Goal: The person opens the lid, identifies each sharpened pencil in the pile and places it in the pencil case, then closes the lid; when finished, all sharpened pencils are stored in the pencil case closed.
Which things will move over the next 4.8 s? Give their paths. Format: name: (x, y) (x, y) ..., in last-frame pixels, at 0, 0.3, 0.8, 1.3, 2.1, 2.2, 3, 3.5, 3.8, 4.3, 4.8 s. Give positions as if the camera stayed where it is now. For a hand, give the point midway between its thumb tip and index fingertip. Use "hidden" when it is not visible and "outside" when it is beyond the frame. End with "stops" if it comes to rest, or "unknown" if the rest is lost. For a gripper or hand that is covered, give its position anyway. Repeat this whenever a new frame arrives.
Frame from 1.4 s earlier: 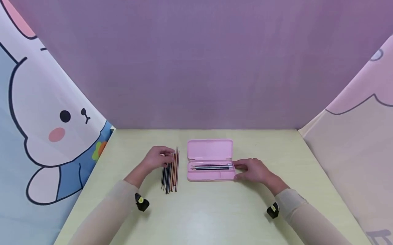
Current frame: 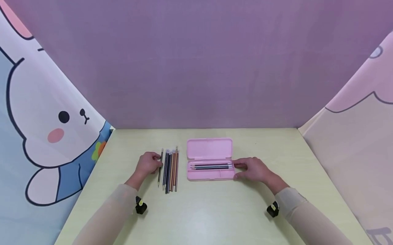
dark pencil with white end: (160, 167) (159, 167) (156, 162) (181, 152) (215, 161) (215, 161) (215, 163) (212, 163) stops
left hand: (159, 161) (158, 161) (157, 156) (183, 150) (213, 162) (213, 162) (214, 164) (205, 158) (185, 153) (164, 159) (164, 164)

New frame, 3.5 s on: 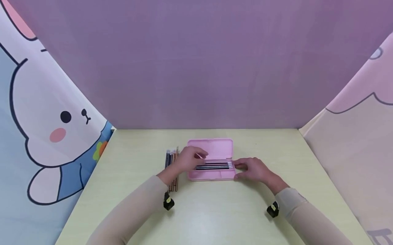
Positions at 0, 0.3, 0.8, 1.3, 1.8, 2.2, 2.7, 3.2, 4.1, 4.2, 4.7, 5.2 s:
dark pencil with white end: (166, 161) (166, 161) (166, 161) (166, 161) (166, 161) (165, 170) (162, 165) (160, 163) (201, 164) (206, 165) (212, 166) (213, 167)
left hand: (205, 158) (185, 154) (165, 159) (164, 164) (164, 164) (164, 164) (162, 164) (161, 160) (201, 163) (205, 164) (210, 167) (210, 168)

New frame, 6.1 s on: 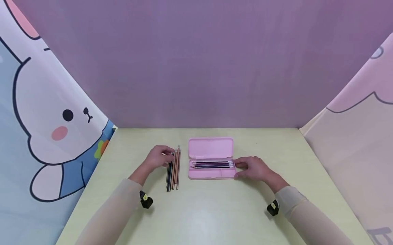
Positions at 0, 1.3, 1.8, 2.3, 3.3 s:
dark pencil with white end: (168, 173) (166, 166) (163, 164) (176, 144) (219, 158)
left hand: (173, 155) (165, 162) (161, 163) (176, 147) (214, 163)

